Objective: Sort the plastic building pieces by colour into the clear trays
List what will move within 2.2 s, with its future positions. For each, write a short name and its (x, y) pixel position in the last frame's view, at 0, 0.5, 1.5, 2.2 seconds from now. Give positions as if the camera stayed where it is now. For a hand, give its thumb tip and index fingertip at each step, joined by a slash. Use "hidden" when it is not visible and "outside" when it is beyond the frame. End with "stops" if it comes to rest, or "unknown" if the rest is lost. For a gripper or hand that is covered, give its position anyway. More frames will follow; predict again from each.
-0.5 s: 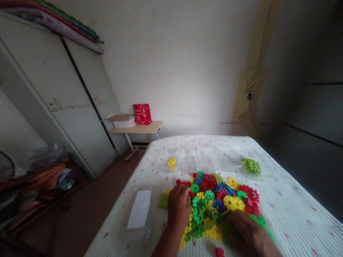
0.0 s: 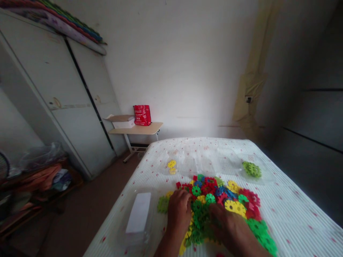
light green square piece: (212, 228) (214, 223) (254, 169) (254, 169)
left hand: (186, 200)/(193, 199) (187, 199)/(193, 198) (202, 204)/(207, 201) (236, 211)/(238, 212)
right hand: (218, 223)/(214, 222) (218, 223)/(211, 217) (291, 183)/(291, 183) (284, 183)/(283, 185)

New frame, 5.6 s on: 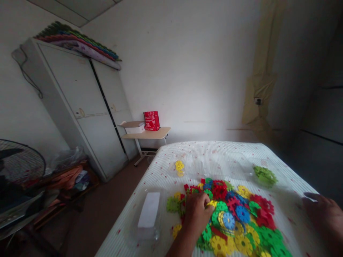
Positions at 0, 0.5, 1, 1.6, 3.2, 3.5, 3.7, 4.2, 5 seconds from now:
yellow flower-shaped disc: (212, 205) (210, 203) (213, 204) (213, 203) (180, 165) stops
left hand: (210, 207)/(210, 206) (203, 207)/(209, 196) (206, 206)/(209, 204) (205, 201)/(209, 202) unknown

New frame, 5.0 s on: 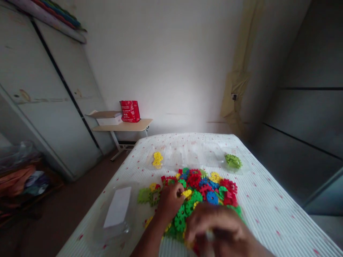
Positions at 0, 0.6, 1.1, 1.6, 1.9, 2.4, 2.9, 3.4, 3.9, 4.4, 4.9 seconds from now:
yellow flower-shaped disc: (186, 193) (184, 190) (180, 185) (157, 156) (158, 157) (158, 157) (158, 157) (158, 157) (158, 157) (158, 157) hidden
red building pieces: (195, 178) (195, 178) (195, 178) (195, 178) (195, 178) (195, 178) (193, 176) (195, 176) (196, 175) (197, 172) (200, 166)
left hand: (181, 196)/(183, 195) (179, 191)/(184, 184) (174, 187)/(180, 178) (159, 156)/(156, 153) (162, 177)/(165, 174) (161, 190)/(166, 184) (162, 191)/(167, 185) (162, 191)/(168, 186) stops

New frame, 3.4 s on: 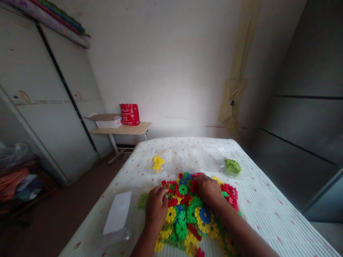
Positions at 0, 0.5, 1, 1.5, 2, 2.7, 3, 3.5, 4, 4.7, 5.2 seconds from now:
red building pieces: (197, 181) (197, 180) (198, 177) (202, 171) (213, 158) (210, 159) stops
light green toothed piece: hidden hidden hidden (201, 177) (201, 177) (201, 177) (201, 174) (193, 181) (195, 184) (202, 188) (196, 183)
right hand: (202, 182)/(199, 182) (200, 183)/(198, 178) (203, 180)/(200, 177) (206, 172)/(203, 172) (220, 158)/(215, 150) (203, 181)/(203, 177) (204, 174)/(204, 176) (196, 182)/(194, 180) (195, 187)/(195, 185) (205, 184)/(203, 184) (200, 180)/(199, 180)

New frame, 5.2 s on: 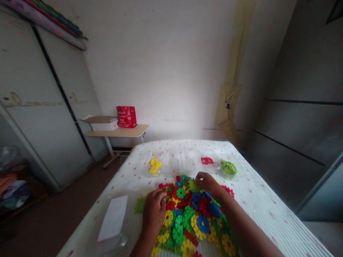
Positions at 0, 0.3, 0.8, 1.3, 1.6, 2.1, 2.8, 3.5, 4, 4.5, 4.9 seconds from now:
light green toothed piece: (193, 186) (190, 184) (189, 184) (190, 184) (189, 184) (187, 183) (195, 179) (228, 167) stops
right hand: (197, 182)/(196, 183) (194, 182)/(194, 182) (189, 186)/(191, 178) (194, 188)/(190, 178) (191, 186)/(187, 180) (186, 188)/(191, 180) (196, 183)/(199, 177) (231, 166)/(232, 159) (235, 170)/(233, 171) (201, 186)/(196, 186) (200, 184)/(196, 186)

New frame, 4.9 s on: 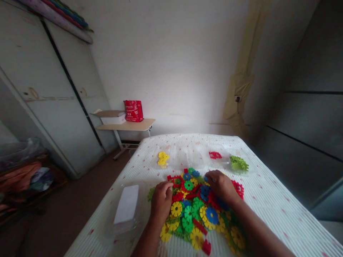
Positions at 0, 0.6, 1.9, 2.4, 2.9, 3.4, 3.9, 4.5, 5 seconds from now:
yellow flower-shaped disc: (176, 208) (176, 208) (176, 208) (176, 208) (176, 211) (176, 209) (172, 189) (180, 190) (183, 195)
left hand: (169, 189)/(174, 185) (162, 185)/(165, 179) (162, 187)/(166, 181) (174, 213)/(182, 202) (174, 213)/(181, 207) (171, 211)/(180, 207) (171, 190)/(174, 188) (177, 191)/(182, 186) (177, 195)/(184, 194)
right hand: (209, 177)/(205, 179) (222, 181)/(217, 179) (231, 182)/(228, 179) (231, 181)/(229, 179) (230, 181)/(227, 179) (230, 182)/(227, 179) (229, 182)/(225, 180) (226, 183)/(222, 181) (214, 191)/(208, 187)

